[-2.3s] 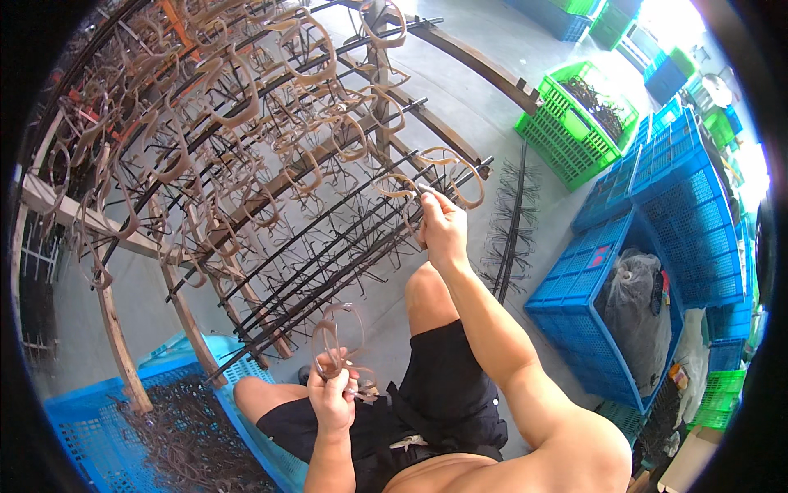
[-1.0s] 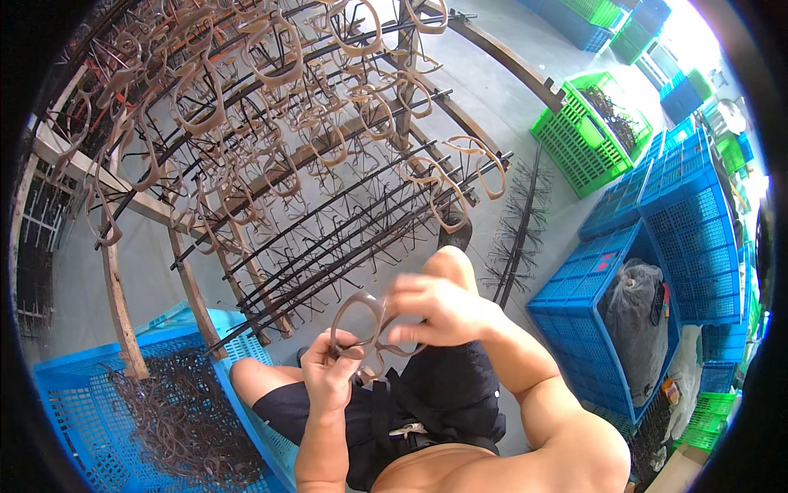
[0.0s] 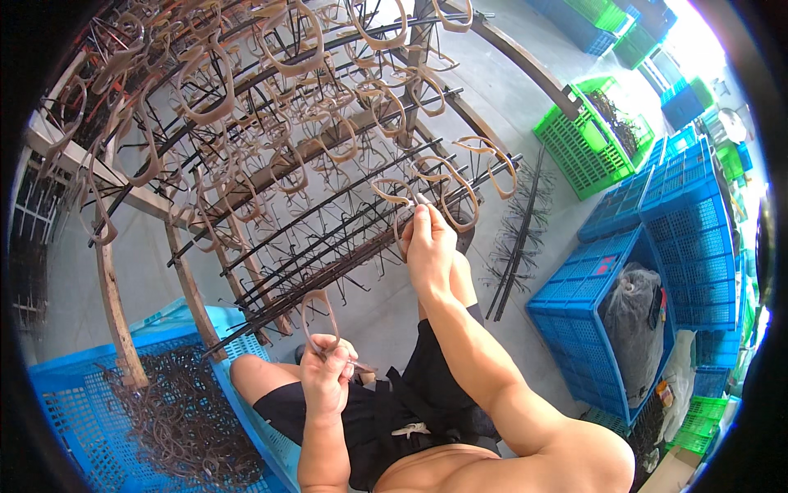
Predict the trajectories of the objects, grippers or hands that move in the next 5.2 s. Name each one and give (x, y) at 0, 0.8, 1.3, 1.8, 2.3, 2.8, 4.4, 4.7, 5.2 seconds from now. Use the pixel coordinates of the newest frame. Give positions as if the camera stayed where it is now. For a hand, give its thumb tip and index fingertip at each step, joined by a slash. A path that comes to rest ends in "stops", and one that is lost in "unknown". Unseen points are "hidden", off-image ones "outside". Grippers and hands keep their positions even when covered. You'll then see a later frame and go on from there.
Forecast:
brown eyeglass frame: (400, 207) (384, 213) (389, 210) (400, 217) stops
brown eyeglass frame: (324, 333) (344, 332) (352, 335) (328, 294) (359, 238) (338, 248) stops
brown eyeglass frame: hidden hidden hidden hidden hidden hidden (306, 300) (306, 272) (291, 279)
brown eyeglass frame: hidden hidden hidden hidden hidden hidden (239, 395) (281, 397) (300, 385)
brown eyeglass frame: hidden hidden hidden hidden hidden hidden (257, 418) (268, 427) (285, 421)
left hand: (342, 350)/(336, 346) (350, 363)/(350, 349) (352, 360)/(360, 346) (251, 365)/(254, 350) (226, 392)/(215, 394) (206, 380)/(207, 385) (262, 425)/(255, 408) (248, 426)/(256, 413) (254, 420)/(272, 408)
right hand: (422, 208)/(408, 213) (400, 213)/(400, 202) (406, 206)/(405, 201) (362, 294)/(355, 285) (375, 227)/(368, 221) (349, 242)/(348, 234) (326, 301)/(322, 283) (321, 265)/(318, 259) (302, 268)/(304, 254)

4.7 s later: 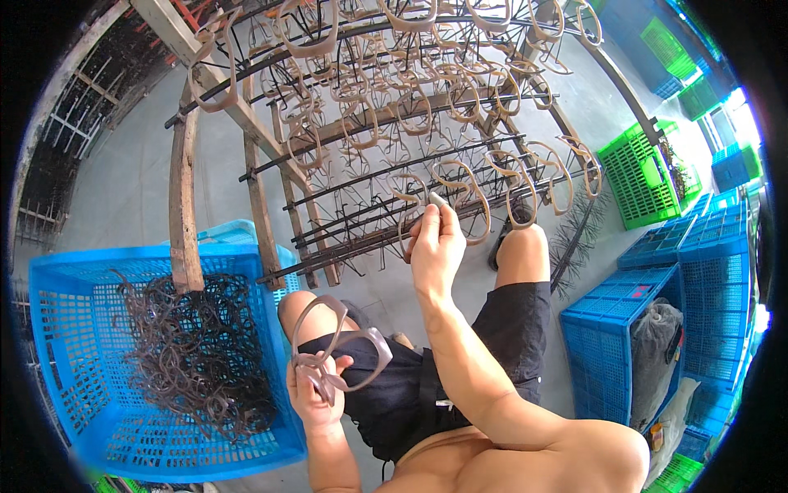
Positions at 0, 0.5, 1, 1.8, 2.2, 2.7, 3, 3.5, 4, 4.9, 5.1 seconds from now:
brown eyeglass frame: (412, 212) (395, 216) (398, 214) (410, 252) stops
brown eyeglass frame: (345, 339) (373, 329) (373, 330) (367, 247) (352, 236) (333, 237) (348, 238) (359, 267) stops
brown eyeglass frame: (320, 370) (345, 365) (349, 361) (311, 332) (287, 328) (282, 320) (294, 321) (397, 341) (535, 248) (598, 185) (559, 173)
black rod with wire hooks: (433, 227) (433, 227) (433, 227) (433, 227) (433, 227) (433, 227) (433, 227) (441, 209) (434, 217) stops
left hand: (298, 364)/(311, 352) (310, 359)/(332, 349) (315, 355)/(329, 350) (283, 326)/(288, 318) (276, 345)/(279, 344) (264, 340)/(272, 336) (269, 339)/(279, 335) (282, 262)/(288, 244) (268, 312)/(276, 310) (228, 310)/(212, 310) (219, 326)/(200, 322)
right hand: (428, 209)/(422, 204) (409, 207)/(409, 196) (409, 206)/(412, 193) (378, 247)/(368, 235) (362, 223)/(361, 209) (335, 231)/(342, 212) (348, 229)/(354, 209) (431, 322)/(417, 312) (561, 247)/(546, 235) (613, 186)/(608, 182) (585, 172)/(579, 168)

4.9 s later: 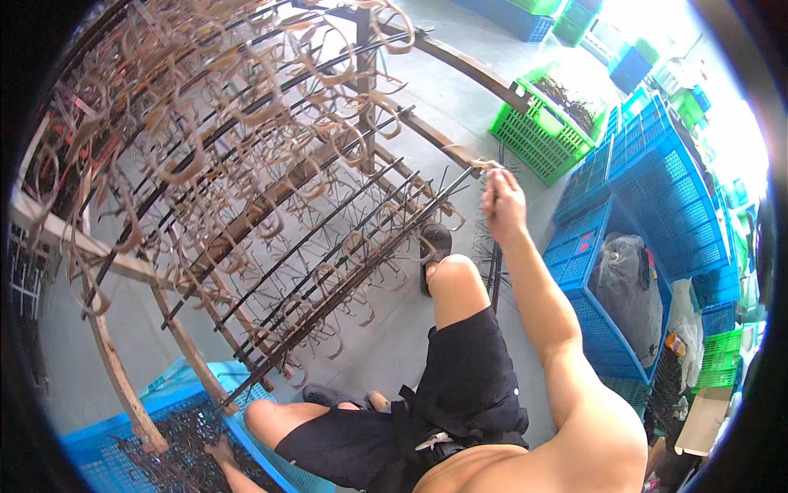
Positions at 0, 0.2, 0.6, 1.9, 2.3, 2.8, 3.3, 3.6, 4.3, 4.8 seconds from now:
brown eyeglass frame: (480, 179) (436, 188) stops
brown eyeglass frame: hidden hidden hidden (243, 464) (313, 380) (405, 206) (389, 213) (389, 215) (398, 217) (398, 217)
brown eyeglass frame: hidden hidden hidden outside (325, 452) (372, 391) (374, 367) (382, 370) (379, 264) (355, 246)
left hand: (218, 433)/(205, 437) (216, 450)/(200, 453) (233, 454)/(219, 452) (245, 489)/(244, 479) (327, 430)/(320, 427) (384, 389)/(373, 379) (376, 392)/(373, 379) (363, 393)/(364, 379) (202, 428)/(202, 423) (249, 453)/(239, 458)
right hand: (495, 172)/(489, 170) (458, 176)/(452, 174) (454, 175)/(446, 175) (424, 214)/(430, 190) (363, 414)/(347, 356) (432, 203)/(423, 199) (409, 207)/(400, 203) (404, 211)/(401, 202) (391, 261)/(382, 253) (395, 234)/(385, 242)

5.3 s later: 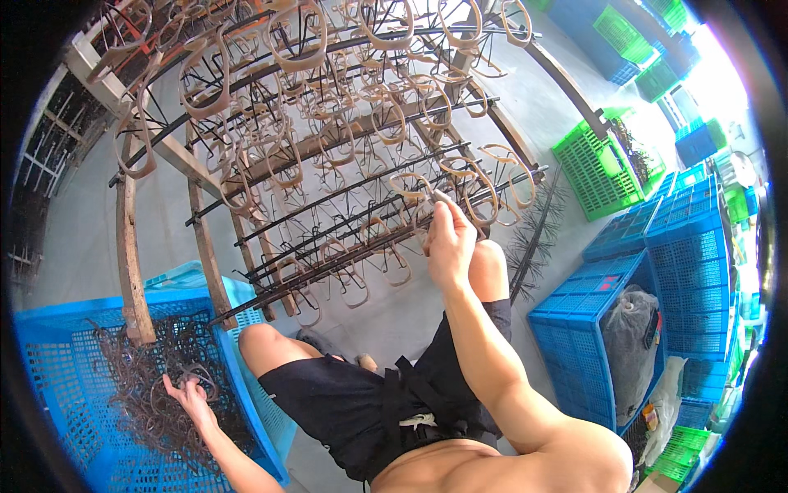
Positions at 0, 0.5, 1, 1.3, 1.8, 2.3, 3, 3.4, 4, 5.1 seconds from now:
brown eyeglass frame: (193, 380) (206, 365) (312, 358) (328, 331) (360, 261) (382, 232) (361, 231) (365, 230) (373, 239) (373, 239)
brown eyeglass frame: hidden (233, 383) (331, 388) (359, 365) (335, 333) (315, 355) (312, 342) (316, 337) (314, 350) (313, 259)
left hand: (187, 378)/(169, 374) (213, 382)/(197, 365) (315, 382)/(300, 351) (352, 357)/(336, 331) (350, 350)/(293, 316) (292, 351)/(291, 332) (323, 366)/(314, 352) (316, 365)/(305, 347) (270, 357)/(260, 342) (204, 365)/(186, 358)
right hand: (438, 206)/(431, 197) (431, 207)/(427, 196) (436, 197)/(428, 191) (378, 326)/(380, 289) (396, 266)/(390, 251) (401, 224)/(396, 218) (378, 232)/(375, 219) (382, 229)/(381, 217) (341, 343)/(336, 328) (324, 263)/(328, 243)

